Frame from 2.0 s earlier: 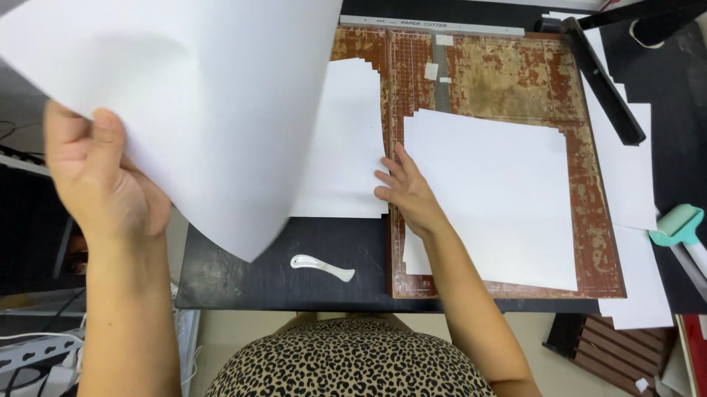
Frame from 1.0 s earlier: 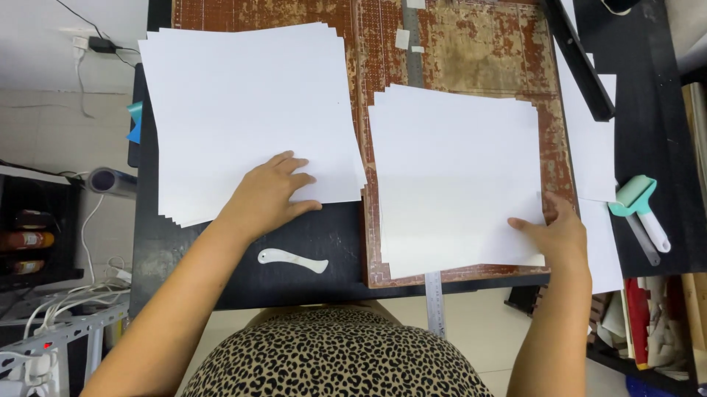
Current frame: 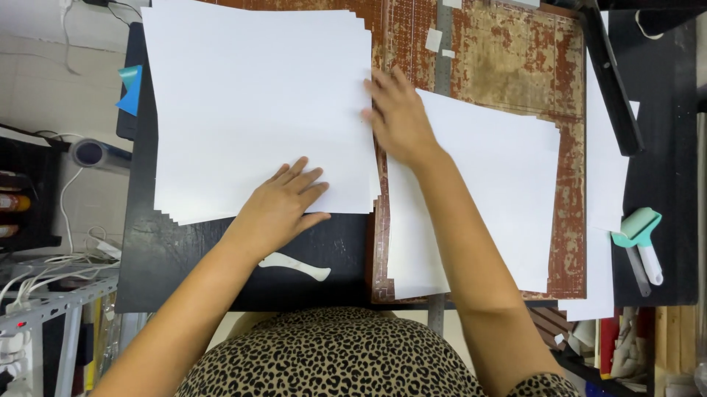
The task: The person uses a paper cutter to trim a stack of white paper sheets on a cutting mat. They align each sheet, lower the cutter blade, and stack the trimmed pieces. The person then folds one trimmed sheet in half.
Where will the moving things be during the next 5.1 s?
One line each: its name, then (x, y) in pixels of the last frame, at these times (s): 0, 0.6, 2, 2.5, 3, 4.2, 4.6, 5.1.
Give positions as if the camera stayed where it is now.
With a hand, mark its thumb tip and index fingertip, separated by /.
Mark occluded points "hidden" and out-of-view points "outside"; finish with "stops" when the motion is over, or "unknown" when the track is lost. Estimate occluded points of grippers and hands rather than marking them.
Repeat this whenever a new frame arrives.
white paper sheet: (263, 112) (263, 112) (345, 56) (480, 190) (483, 208) (483, 208) hidden hidden
white paper sheet: hidden hidden hidden (280, 106) (278, 83) (469, 153) (475, 189) (478, 203)
left hand: (324, 215)/(325, 187) (319, 215)/(318, 179) outside (338, 208)/(330, 176) (220, 112)/(226, 106) (314, 200)/(307, 165) (324, 205)/(316, 168) (316, 176)/(315, 166)
right hand: (362, 118)/(361, 103) (350, 265)/(331, 211) (457, 140)/(460, 111) (537, 223)/(546, 213) (486, 197)/(519, 162) (540, 216)/(550, 195) (541, 233)/(562, 213) (490, 217)/(518, 187)

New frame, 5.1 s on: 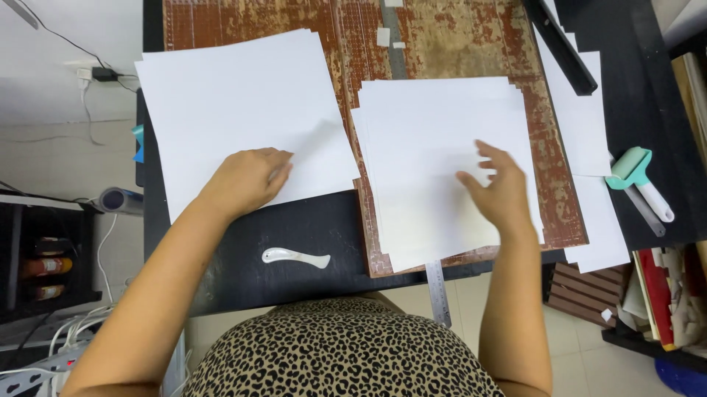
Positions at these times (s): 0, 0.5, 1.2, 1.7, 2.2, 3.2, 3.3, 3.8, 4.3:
white paper sheet: (245, 124) (271, 37) (450, 158) (449, 163) (449, 163) hidden hidden hidden hidden
white paper sheet: hidden hidden (248, 115) (270, 84) (376, 53) (493, 166) (500, 164) (511, 159) (489, 167)
white paper sheet: hidden hidden hidden hidden hidden (405, 162) (405, 159) (401, 150) (371, 182)
left hand: (290, 167)/(290, 162) (62, 67)/(77, 57) (301, 197)/(293, 154) (243, 103)/(256, 102) unknown
right hand: (458, 178)/(478, 144) (398, 148)/(399, 109) (509, 185)/(518, 174) (463, 172)/(492, 129) (479, 106)/(478, 83) (544, 206)/(543, 194) (545, 206)/(544, 194) (546, 206)/(547, 195) (535, 205)/(539, 196)

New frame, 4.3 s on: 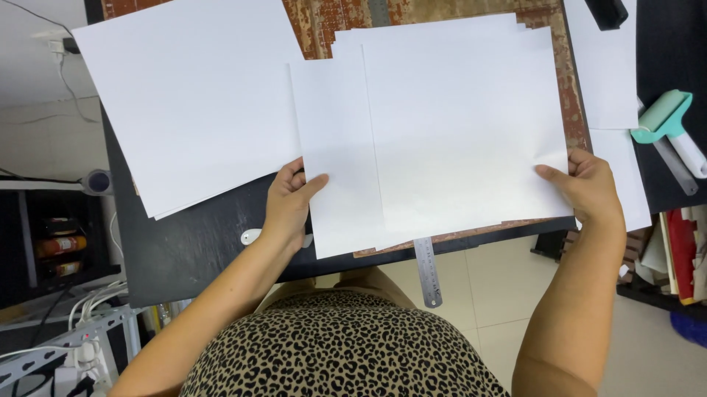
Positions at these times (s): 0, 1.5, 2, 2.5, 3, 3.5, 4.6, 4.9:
white paper sheet: (466, 132) (291, 138) stops
white paper sheet: (337, 154) (66, 9) outside outside stops
white paper sheet: (193, 97) (193, 97) (193, 97) (193, 97) (193, 97) (193, 97) (235, 10) (381, 67)
left hand: (324, 177)/(314, 158) (58, 92)/(42, 70) outside (221, 148)/(174, 84) (231, 184)/(228, 148) (242, 189)/(234, 161) outside (248, 185)/(233, 154)
right hand: (537, 168)/(543, 157) (484, 152)/(533, 119) (458, 201)/(486, 164) (326, 175)/(330, 142) (320, 161)/(320, 127) (332, 161)/(323, 137) (354, 57)/(361, 32) (458, 109)/(467, 92)

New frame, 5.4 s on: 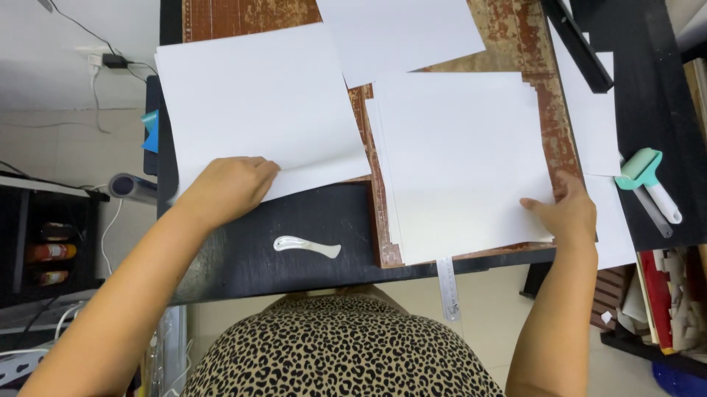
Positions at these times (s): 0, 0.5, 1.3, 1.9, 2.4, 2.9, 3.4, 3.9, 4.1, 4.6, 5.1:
white paper sheet: (462, 163) (475, 203) hidden hidden hidden hidden hidden hidden hidden hidden hidden
white paper sheet: (263, 110) (380, 70) (485, 176) (474, 177) stops
white paper sheet: hidden (289, 113) (289, 113) (289, 113) (289, 113) (287, 113) (282, 72) (411, 49) (456, 78) (310, 184) (284, 145)
right hand: (522, 198)/(558, 175) (454, 125)/(454, 111) (543, 180)/(566, 166) (249, 199)/(246, 176) (244, 202)/(246, 178) (242, 200)/(243, 178) (376, 90)/(369, 87) (557, 84)/(556, 70) (552, 125)/(545, 120) (316, 269)/(306, 236) (414, 183)/(426, 150)

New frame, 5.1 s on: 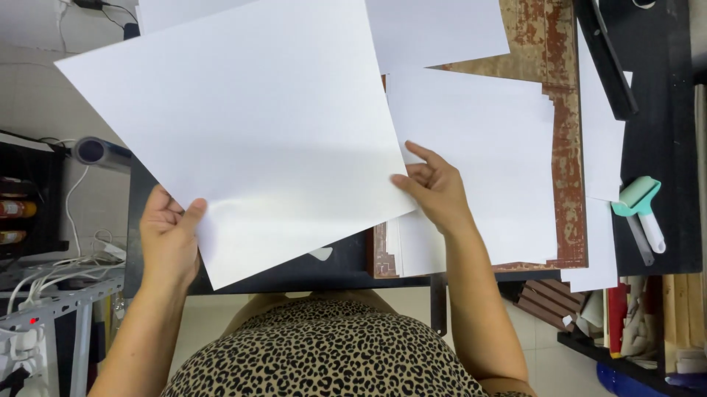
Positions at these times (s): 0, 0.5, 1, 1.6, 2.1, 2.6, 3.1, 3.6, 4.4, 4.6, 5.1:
white paper sheet: (249, 132) (263, 101) outside (390, 8) stops
white paper sheet: (149, 183) (149, 183) (149, 183) (225, 112) (88, 236) hidden hidden hidden hidden hidden hidden
white paper sheet: hidden hidden hidden hidden hidden hidden (245, 132) (269, 118) (246, 123) (286, 52) (484, 141)
white paper sheet: hidden hidden hidden hidden hidden hidden hidden hidden hidden (265, 153) (274, 122)
left hand: (198, 202)/(187, 187) (195, 178)/(185, 165) (206, 184)/(193, 169) (187, 193)/(168, 176) (128, 289)/(113, 275) (71, 320)/(89, 312) (164, 208)/(171, 188) (191, 203)/(202, 192) (206, 204)/(206, 194) (206, 205)/(203, 195) (203, 218)/(193, 213)
right hand: (394, 182)/(409, 145) (400, 179)/(403, 161) (440, 72)/(445, 68) (508, 46)/(515, 34) (260, 206)/(264, 191) (154, 279)/(160, 282) (352, 150)/(361, 128) (241, 225)/(238, 187) (233, 180)/(233, 176) (483, 81)/(484, 59) (563, 207)/(580, 190)

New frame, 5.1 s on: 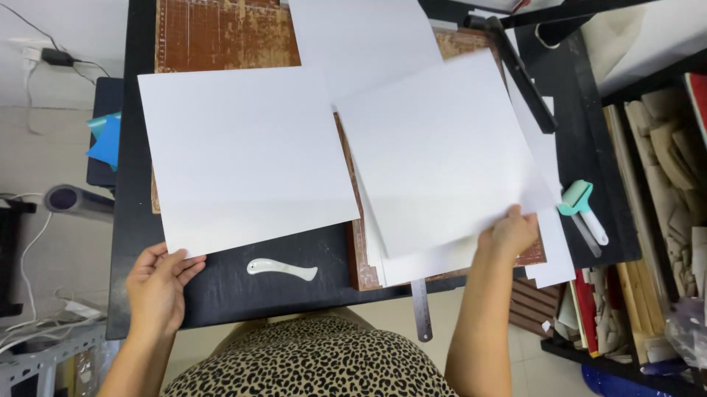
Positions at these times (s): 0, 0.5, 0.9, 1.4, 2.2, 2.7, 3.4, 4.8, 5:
white paper sheet: hidden hidden hidden hidden hidden hidden (243, 161) (422, 195) (409, 198)
white paper sheet: (436, 154) (420, 189) (420, 189) (420, 189) (420, 189) (420, 189) (420, 189) hidden hidden
white paper sheet: (249, 154) (245, 157) (245, 157) (234, 157) (234, 154) (237, 157) outside (367, 53) (367, 53)
left hand: (183, 251)/(172, 247) (156, 244)/(164, 244) (166, 245)/(170, 240) (166, 245)/(177, 234) (165, 246)/(178, 237) (193, 246)/(190, 236) (191, 241)/(186, 230) (353, 260)/(343, 245) (356, 251)/(345, 241)
right hand: (512, 207)/(523, 192) (419, 195)/(445, 177) (198, 261)/(194, 213) (191, 277)/(188, 219) (194, 266)/(189, 221) (234, 217)/(213, 199) (383, 44)/(347, 15) (488, 221)/(507, 201) (472, 228)/(492, 204)

